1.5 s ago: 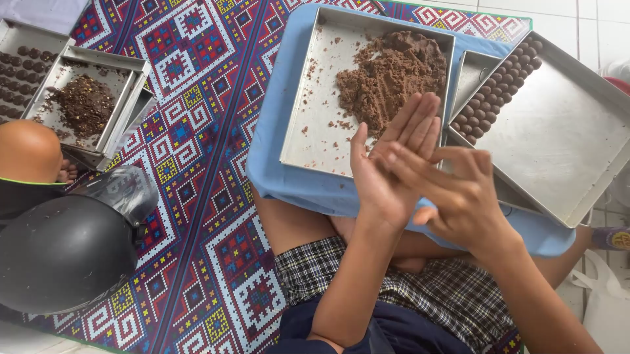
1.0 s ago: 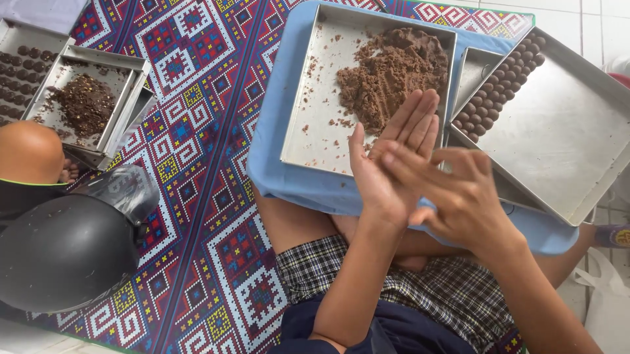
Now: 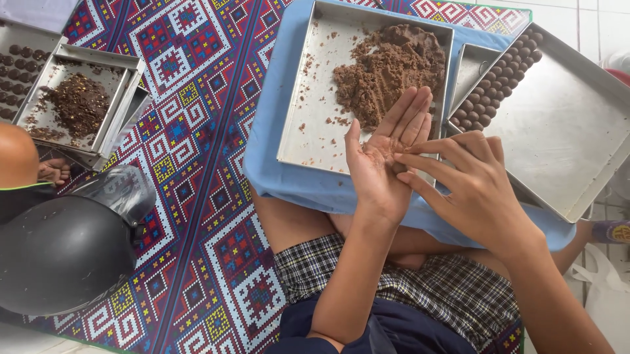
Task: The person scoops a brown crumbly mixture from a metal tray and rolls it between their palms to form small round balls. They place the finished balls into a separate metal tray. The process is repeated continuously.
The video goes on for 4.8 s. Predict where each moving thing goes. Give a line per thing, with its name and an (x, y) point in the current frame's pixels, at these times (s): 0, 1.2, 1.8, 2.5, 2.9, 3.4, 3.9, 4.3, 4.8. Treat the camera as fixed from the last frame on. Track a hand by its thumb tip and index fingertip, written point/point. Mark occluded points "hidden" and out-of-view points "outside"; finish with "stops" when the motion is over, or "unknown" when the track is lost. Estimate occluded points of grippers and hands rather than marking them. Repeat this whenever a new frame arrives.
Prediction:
left hand: (356, 116)/(413, 92) (333, 118)/(376, 92) (317, 115)/(354, 88) (310, 116)/(345, 88) (311, 117)/(345, 88) (314, 116)/(349, 88) (315, 116)/(350, 87) (317, 115)/(352, 87) (328, 115)/(363, 90)
right hand: (407, 176)/(400, 161) (560, 59)/(546, 53) (550, 36)/(549, 25) (399, 133)/(401, 117) (395, 149)/(396, 129) (401, 144)/(402, 140) (407, 139)/(405, 143) (412, 141)/(407, 141) (407, 123)/(407, 115)

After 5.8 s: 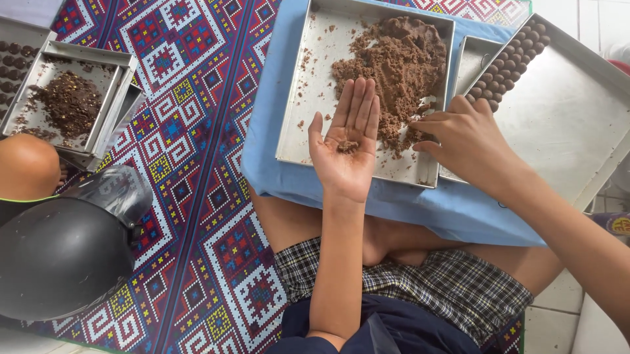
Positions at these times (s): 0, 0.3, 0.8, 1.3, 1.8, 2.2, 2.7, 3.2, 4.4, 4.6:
small brown dough ball: (348, 148) (350, 147) (345, 146) (344, 146) (348, 147) (353, 147) (369, 146) (370, 145) (364, 148) (363, 148)
left hand: (322, 112)/(352, 84) (322, 111)/(353, 84) (316, 111)/(346, 84) (316, 112)/(345, 84) (319, 111)/(348, 84) (326, 110)/(360, 83) (345, 107)/(383, 83) (346, 105)/(388, 83) (339, 106)/(385, 79) (340, 107)/(384, 81)
right hand: (416, 146)/(413, 125) (416, 138)/(413, 133) (420, 136)/(412, 136) (400, 146)/(400, 134) (414, 141)/(406, 140) (416, 120)/(412, 110) (389, 139)/(378, 130) (387, 132)/(375, 130) (376, 142)/(359, 134) (372, 149)/(359, 146)

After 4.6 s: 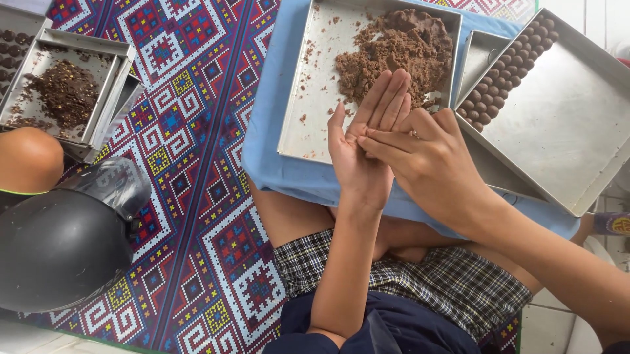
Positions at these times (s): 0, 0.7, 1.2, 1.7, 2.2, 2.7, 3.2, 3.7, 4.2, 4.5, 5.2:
small brown dough ball: (367, 145) (365, 146) (372, 147) (379, 149) (377, 149) (376, 149) (375, 149) hidden hidden hidden hidden
left hand: (344, 103)/(389, 77) (341, 104)/(376, 75) (328, 106)/(370, 74) (357, 98)/(409, 79) (356, 101)/(412, 86) (348, 103)/(405, 86) (328, 113)/(383, 76) (337, 110)/(392, 80) (341, 108)/(389, 79) (348, 107)/(402, 80) (344, 109)/(401, 80)
right hand: (376, 146)/(363, 143) (375, 162)/(363, 134) (381, 155)/(365, 142) (395, 150)/(380, 145) (396, 158)/(379, 154) (407, 145)/(377, 151) (388, 155)/(375, 145) (403, 150)/(377, 156) (386, 167)/(377, 149) (388, 201)/(374, 145) (390, 206)/(378, 144)

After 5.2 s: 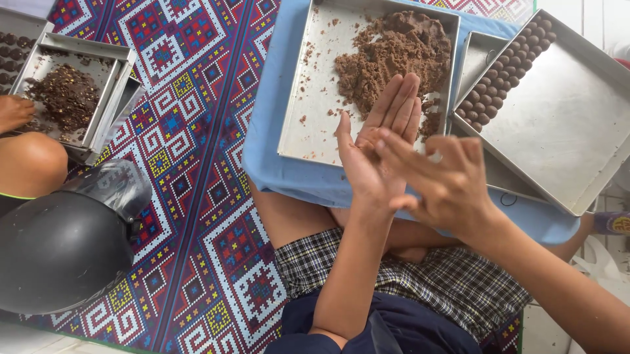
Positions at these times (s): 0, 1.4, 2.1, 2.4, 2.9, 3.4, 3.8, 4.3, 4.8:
left hand: (344, 111)/(400, 82) (351, 104)/(410, 80) (351, 107)/(408, 87) (342, 106)/(385, 71) (335, 111)/(387, 73) (370, 101)/(430, 87) (374, 106)/(430, 93) (368, 109)/(420, 93) (360, 105)/(410, 79)
right hand: (390, 208)/(378, 146) (388, 161)/(380, 140) (413, 147)/(383, 157) (387, 156)/(386, 136) (395, 157)/(379, 154) (419, 158)/(381, 143) (412, 171)/(388, 159) (407, 158)/(391, 159) (417, 161)/(400, 148)

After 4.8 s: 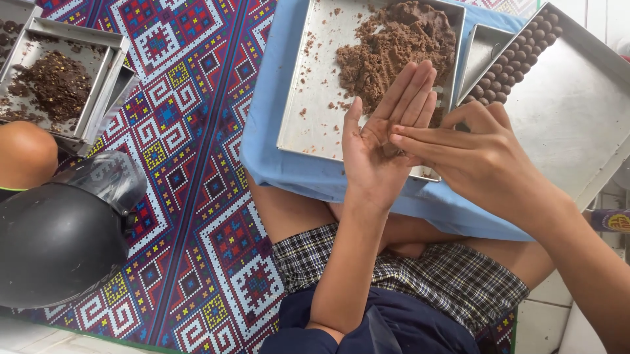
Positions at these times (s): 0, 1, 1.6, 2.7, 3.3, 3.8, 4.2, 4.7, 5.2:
left hand: (362, 94)/(414, 69) (375, 97)/(434, 84) (359, 102)/(394, 69) (356, 103)/(414, 75) (350, 104)/(408, 74) (351, 102)/(420, 68) (347, 102)/(412, 69) (355, 105)/(419, 73) (358, 100)/(420, 70)
right hand: (420, 154)/(403, 139) (410, 156)/(397, 148) (409, 159)/(399, 136) (391, 207)/(381, 152) (389, 232)/(381, 160) (410, 194)/(401, 130) (434, 212)/(403, 151) (400, 196)/(384, 147) (425, 153)/(401, 133)

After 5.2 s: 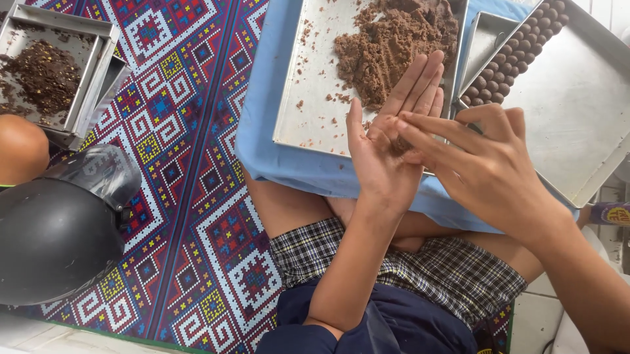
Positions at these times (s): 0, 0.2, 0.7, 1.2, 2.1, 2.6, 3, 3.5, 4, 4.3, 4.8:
right hand: (427, 148)/(402, 127) (432, 156)/(394, 145) (436, 135)/(407, 137) (428, 141)/(409, 123) (418, 137)/(400, 133) (409, 145)/(397, 138) (425, 155)/(394, 139) (418, 145)/(398, 142) (394, 192)/(379, 148) (418, 217)/(399, 159) (423, 181)/(407, 130)

